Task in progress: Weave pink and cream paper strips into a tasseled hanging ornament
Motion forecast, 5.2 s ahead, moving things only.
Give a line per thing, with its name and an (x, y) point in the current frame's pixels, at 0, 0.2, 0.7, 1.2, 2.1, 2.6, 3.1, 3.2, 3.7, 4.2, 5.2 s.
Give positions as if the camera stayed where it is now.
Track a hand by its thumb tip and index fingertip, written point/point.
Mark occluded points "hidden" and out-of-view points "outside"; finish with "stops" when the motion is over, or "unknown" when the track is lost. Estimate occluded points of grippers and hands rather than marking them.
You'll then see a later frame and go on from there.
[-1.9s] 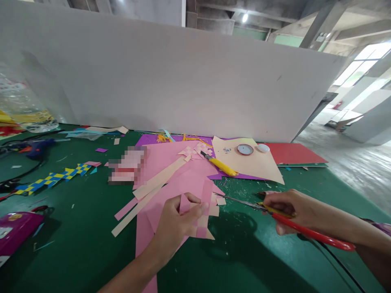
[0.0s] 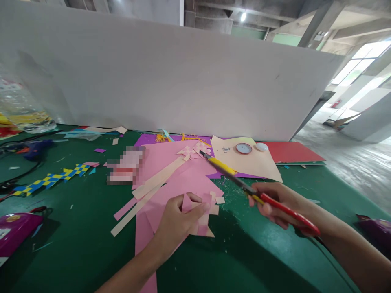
red and yellow handled scissors: (255, 195) (251, 181) (222, 175) (218, 186) (202, 192) (210, 188) (214, 190) (214, 188) (215, 190) (218, 188) (240, 174)
left hand: (208, 202)/(202, 210) (201, 197)/(196, 185) (217, 216)/(227, 228) (205, 204)/(204, 205) (194, 195)/(188, 190) (202, 196)/(206, 190) (206, 197)/(203, 200) (206, 197)/(202, 202) (208, 206)/(200, 205) (204, 199)/(201, 198) unknown
right hand: (253, 206)/(252, 209) (254, 179)/(239, 196) (220, 172)/(203, 186) (215, 194)/(204, 198) (196, 192)/(183, 198) (206, 188)/(194, 193) (207, 190)/(211, 198) (206, 193)/(216, 200) (205, 198)/(204, 202) (206, 196)/(206, 197) (229, 179)/(226, 177)

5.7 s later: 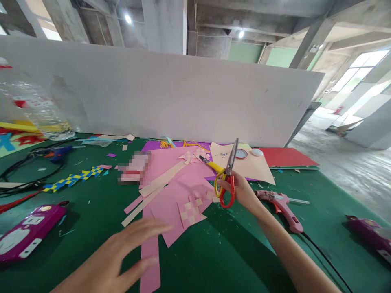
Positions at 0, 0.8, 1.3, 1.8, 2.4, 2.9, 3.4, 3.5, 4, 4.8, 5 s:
red and yellow handled scissors: (227, 176) (209, 180) (209, 167) (206, 187) (202, 200) (201, 199) (205, 195) (204, 188) (186, 172) (189, 176) (188, 176)
pink and cream woven piece with pointed tip: (192, 212) (194, 210) (193, 195) (187, 148) (190, 155) stops
left hand: (163, 241)/(171, 218) (191, 227)/(200, 192) (189, 196)/(192, 182) (186, 149)/(183, 144) (201, 184)/(207, 172) (208, 211)/(215, 197) (211, 199)/(222, 198) (210, 191)/(220, 189) (193, 175)/(194, 168) (195, 177)/(197, 171) (195, 177)/(196, 172)
right hand: (217, 180)/(220, 179) (213, 187)/(214, 178) (213, 172)/(214, 165) (211, 190)/(206, 183) (209, 200)/(207, 198) (290, 223)/(285, 222) (266, 201)/(260, 195) (241, 199)/(232, 191) (212, 198)/(210, 201) (204, 198)/(206, 196) (203, 200)/(203, 193)

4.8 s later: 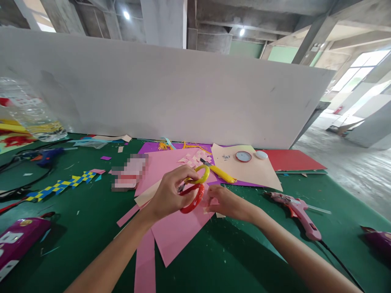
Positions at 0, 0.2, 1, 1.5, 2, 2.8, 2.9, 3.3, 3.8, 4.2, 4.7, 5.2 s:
red and yellow handled scissors: (191, 187) (190, 187) (193, 188) (193, 187) (193, 186) (193, 187) (193, 187) (200, 207) (202, 215) (201, 214) (199, 221) (199, 221)
pink and cream woven piece with pointed tip: (191, 160) (191, 160) (191, 160) (191, 160) (191, 160) (191, 160) (191, 160) (191, 160) (191, 160) (191, 160) (191, 180) (199, 195)
pink and cream woven piece with loose ends: (203, 155) (203, 155) (203, 155) (203, 155) (203, 155) (203, 155) (203, 155) (203, 155) (196, 153) (202, 151) (194, 181) (201, 199)
pink and cream paper scraps: (211, 204) (209, 204) (221, 208) (215, 211) (215, 213) hidden hidden hidden hidden hidden hidden hidden
left hand: (199, 189)/(201, 181) (198, 188)/(200, 182) (199, 191)/(203, 184) (200, 191)/(203, 183) (200, 189)/(203, 183) (200, 191)/(202, 184) (200, 192)/(203, 184) (211, 223)/(218, 224) (212, 234)/(213, 228) (217, 234)/(220, 225) (186, 171)/(184, 177) (192, 178)/(185, 191)
right hand: (207, 209)/(209, 206) (206, 210)/(206, 202) (220, 215)/(219, 212) (219, 216)/(211, 208) (218, 219)/(216, 224) unknown

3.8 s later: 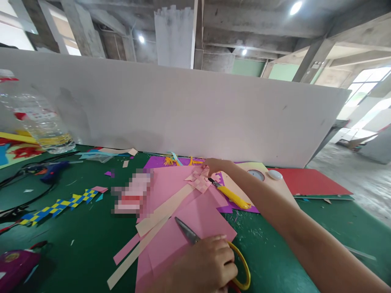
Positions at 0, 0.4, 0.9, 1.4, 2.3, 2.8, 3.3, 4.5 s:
red and yellow handled scissors: (215, 254) (214, 252) (212, 263) (212, 263) (212, 263) (214, 253) (190, 181) (200, 185)
pink and cream woven piece with pointed tip: (199, 181) (199, 181) (203, 207) (213, 229) (198, 198) (173, 179) (202, 207) (214, 235)
small pink and cream woven piece: hidden hidden (194, 182) (194, 182) (203, 202) (173, 179) (207, 208) (223, 225)
pink and cream woven piece with loose ends: (205, 171) (211, 169) (207, 212) (219, 241) (202, 210) (174, 186) (205, 217) (221, 242)
left hand: (230, 285)/(231, 276) (237, 288)/(240, 273) (198, 199)/(195, 205) (206, 210)/(197, 225) (192, 195)/(189, 203) (164, 179)/(168, 166) (197, 203)/(195, 209) (214, 216)/(212, 223)
right hand: (203, 171)/(202, 167) (209, 163)/(209, 161) (209, 200)/(207, 198) (195, 180)/(195, 175) (217, 218)/(215, 210) (229, 272)/(214, 242) (196, 190)/(197, 185) outside

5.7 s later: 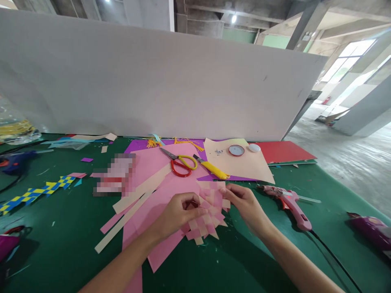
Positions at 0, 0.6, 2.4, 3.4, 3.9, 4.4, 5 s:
pink hot glue gun: (289, 201) (289, 201) hidden (223, 187) (221, 187) (219, 190) (220, 192)
pink and cream woven piece with pointed tip: (200, 221) (191, 236) (184, 250) stops
small pink and cream woven piece: (214, 196) (219, 196) (201, 199) (197, 199) stops
pink and cream woven piece with loose ends: (208, 221) (208, 231) (205, 240) stops
left hand: (208, 210)/(204, 213) (205, 224)/(207, 206) (195, 196)/(194, 201) (189, 197)/(197, 197) stops
right hand: (221, 188)/(226, 202) (228, 183)/(231, 198) unknown

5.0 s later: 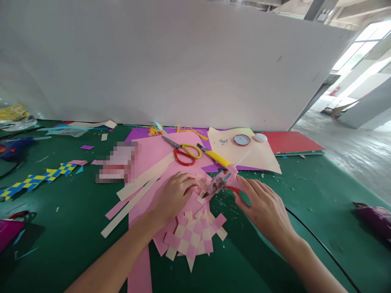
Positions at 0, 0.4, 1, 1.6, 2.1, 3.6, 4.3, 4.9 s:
pink hot glue gun: (226, 180) (229, 179) (234, 179) (228, 176) (229, 177) (292, 196) stops
pink and cream woven piece with pointed tip: (189, 236) (189, 236) (189, 236) (189, 236) (189, 236) (189, 237) (225, 207) (223, 184)
left hand: (194, 185)/(201, 186) (195, 185)/(201, 186) (194, 185)/(200, 186) (194, 185)/(201, 185) (194, 185)/(200, 186) (194, 184)/(199, 175) (193, 185)/(199, 174) (190, 181)/(192, 175)
right hand: (238, 192)/(236, 178) (240, 191)/(237, 176) (245, 192)/(244, 178) (237, 190)/(237, 175) (236, 192)/(239, 175) (198, 234)/(197, 222) (226, 217)/(221, 205) (218, 174)/(231, 177)

